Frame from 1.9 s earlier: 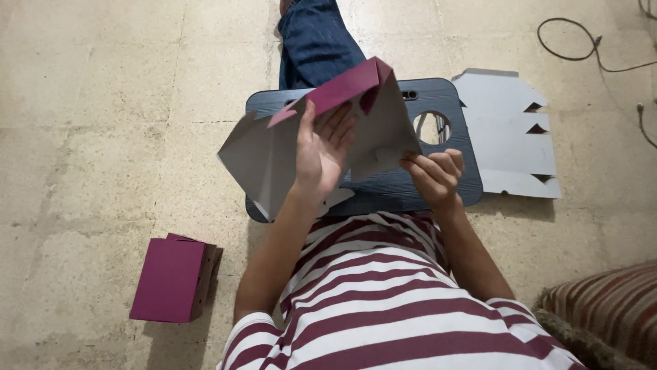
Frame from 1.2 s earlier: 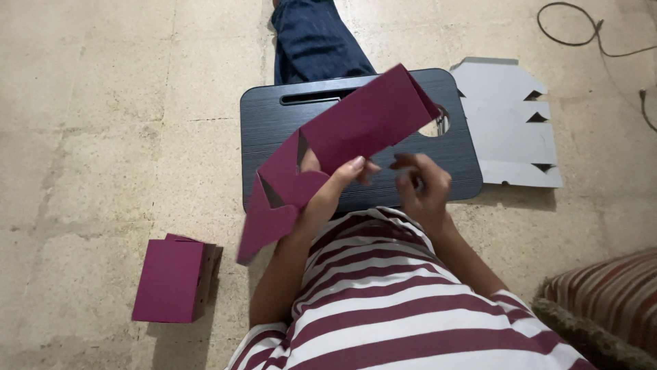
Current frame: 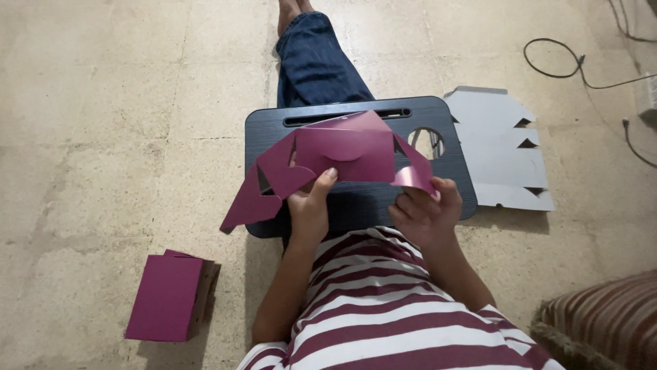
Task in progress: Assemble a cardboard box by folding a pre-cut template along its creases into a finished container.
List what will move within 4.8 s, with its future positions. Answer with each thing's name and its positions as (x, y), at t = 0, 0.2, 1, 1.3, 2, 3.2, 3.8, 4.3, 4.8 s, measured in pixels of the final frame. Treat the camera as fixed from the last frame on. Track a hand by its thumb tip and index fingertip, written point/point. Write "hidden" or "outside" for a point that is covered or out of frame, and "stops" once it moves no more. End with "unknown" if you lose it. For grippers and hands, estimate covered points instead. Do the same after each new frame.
magenta cardboard box with hinged lid: (328, 159) (326, 158) (336, 170) (334, 167) (335, 170) (330, 177) (322, 174) (328, 149) (386, 158)
left hand: (331, 165)/(308, 147) (339, 175)/(324, 160) (360, 173)/(355, 163) (340, 177)/(348, 167) (347, 175)/(373, 186) (354, 177)/(378, 192) (358, 190)/(360, 190) (355, 203)/(347, 193) (346, 199)/(354, 179)
right hand: (438, 179)/(439, 199) (429, 190)/(426, 196) (387, 184)/(388, 207) (386, 179)/(387, 198) (381, 175)/(381, 185) (377, 168)/(378, 172) (378, 170)/(340, 173) (351, 221)/(349, 231) (350, 218)/(345, 227)

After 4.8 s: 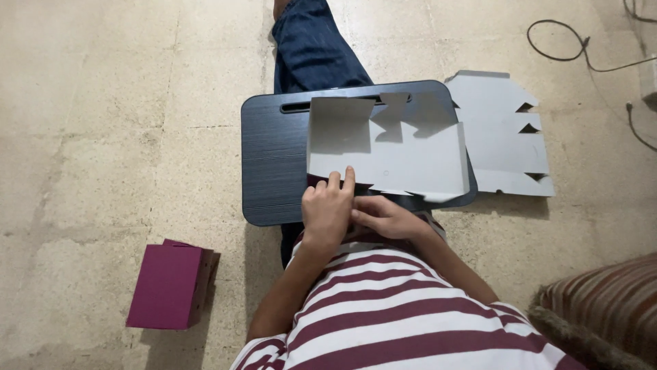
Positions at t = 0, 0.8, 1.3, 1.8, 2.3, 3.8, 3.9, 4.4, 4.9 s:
magenta cardboard box with hinged lid: (382, 149) (383, 145) (383, 132) (369, 129) (360, 112) (370, 115) (371, 116) (369, 119) (370, 125)
left hand: (342, 191)/(350, 171) (328, 175)/(325, 173) (346, 173)/(336, 168) (349, 175)/(336, 170) (351, 171)/(340, 169) (339, 99)/(348, 115) (329, 90)/(348, 116) (326, 93)/(337, 120) (332, 102)/(346, 102)
right hand: (345, 210)/(340, 220) (419, 175)/(423, 171) (393, 150)/(407, 135) (381, 166)/(386, 151) (375, 171)/(376, 155) (376, 179)/(384, 164) (377, 178)/(386, 165) (374, 182)/(380, 174) (380, 184)/(383, 177)

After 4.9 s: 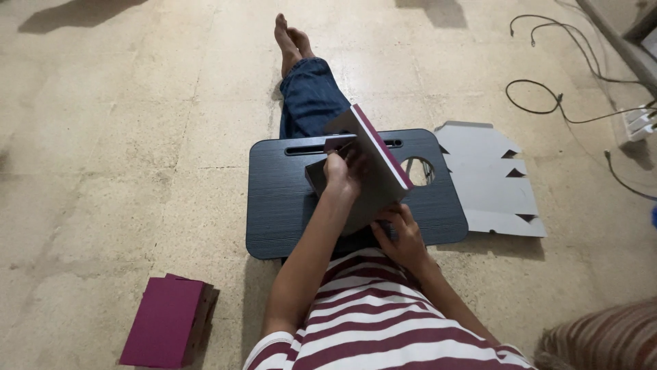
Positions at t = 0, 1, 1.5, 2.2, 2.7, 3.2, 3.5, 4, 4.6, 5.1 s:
magenta cardboard box with hinged lid: (364, 170) (369, 172) (371, 179) (369, 184) (371, 184) (385, 191) (391, 194) (363, 195) (344, 198) (343, 191)
left hand: (330, 149)/(344, 149) (366, 199)/(354, 170) (357, 200)/(342, 171) (342, 213)/(348, 195) (355, 201)/(375, 198) (341, 184)/(363, 187) (348, 223)/(358, 214) (325, 212)/(328, 197) (292, 185)/(291, 170) (299, 186)/(297, 170)
right hand: (374, 223)/(377, 216) (413, 209)/(390, 200) (398, 197)/(393, 201) (377, 200)/(375, 201) (364, 201)/(368, 182) (356, 201)/(360, 185) (349, 206)/(353, 191) (313, 225)/(318, 212) (389, 178)/(398, 165) (387, 169)/(384, 160)

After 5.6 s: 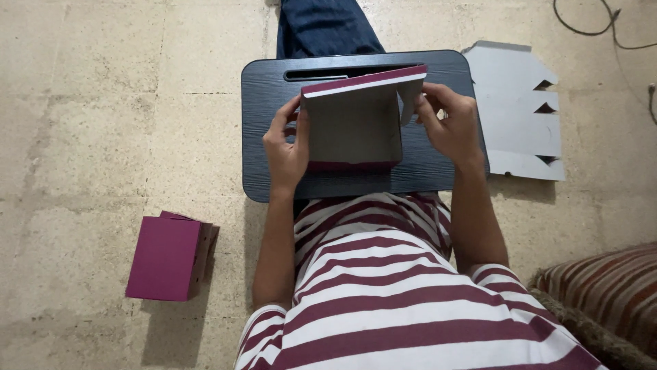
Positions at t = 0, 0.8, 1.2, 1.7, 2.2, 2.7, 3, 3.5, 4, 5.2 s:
left hand: (304, 114)/(301, 95) (303, 109)/(302, 93) (302, 111)/(300, 97) (306, 113)/(302, 97) (317, 140)/(311, 110) (329, 162)/(315, 122) (323, 150)/(323, 132) (324, 153)/(323, 135) (323, 154)/(327, 138) (334, 159)/(324, 141)
right hand: (417, 97)/(411, 86) (411, 106)/(409, 93) (410, 107)/(409, 93) (412, 108)/(412, 96) (409, 126)/(407, 114) (425, 137)/(422, 110) (403, 134)/(400, 122) (399, 142)/(398, 135) (401, 142)/(398, 135) (393, 147)/(388, 139)

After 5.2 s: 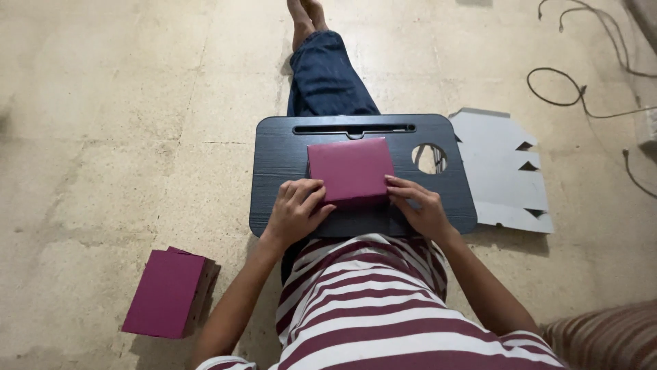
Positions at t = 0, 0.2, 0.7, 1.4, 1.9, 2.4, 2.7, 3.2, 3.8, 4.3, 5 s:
magenta cardboard box with hinged lid: (350, 173) (346, 176) (328, 187) (131, 267) (145, 284) (147, 288) (152, 288) (152, 286) (153, 298) (131, 290) (131, 290)
left hand: (335, 205)/(327, 188) (350, 212)/(347, 180) (351, 217)/(358, 163) (176, 262)/(144, 221) (183, 282)/(161, 243) (185, 279)/(159, 246) (188, 281)/(162, 247) (189, 277)/(161, 244) (185, 281)/(151, 245) (261, 294)/(249, 300) (241, 321)/(219, 333)
right hand: (388, 195)/(383, 188) (384, 199)/(377, 194) (403, 214)/(395, 201) (427, 214)/(423, 201) (424, 218)/(423, 204) (423, 216)/(422, 203) (423, 217)/(422, 204) (423, 215)/(422, 201) (417, 217)/(414, 203) (420, 215)/(418, 201) (421, 212)/(420, 198)

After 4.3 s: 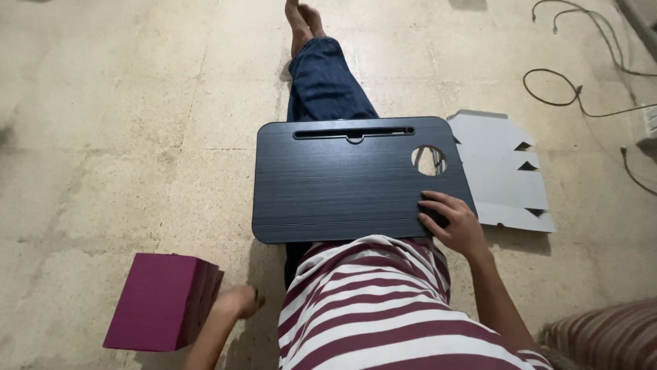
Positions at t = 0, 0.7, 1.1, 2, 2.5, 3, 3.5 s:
flat grey and magenta box template: (500, 171) (500, 171) (500, 171) (500, 171) (498, 167) (512, 152) (373, 131)
left hand: (265, 300)/(253, 306) (245, 328)/(223, 340) (245, 306)/(236, 315) (300, 269)/(313, 251) (304, 216)/(303, 200) (304, 216)/(304, 202) (298, 215)/(297, 208)
right hand: (422, 217)/(419, 203) (422, 214)/(421, 201) (423, 215)/(422, 202) (479, 212)/(479, 205) (494, 197)/(496, 194) (558, 163)/(559, 164) (409, 197)/(408, 196)

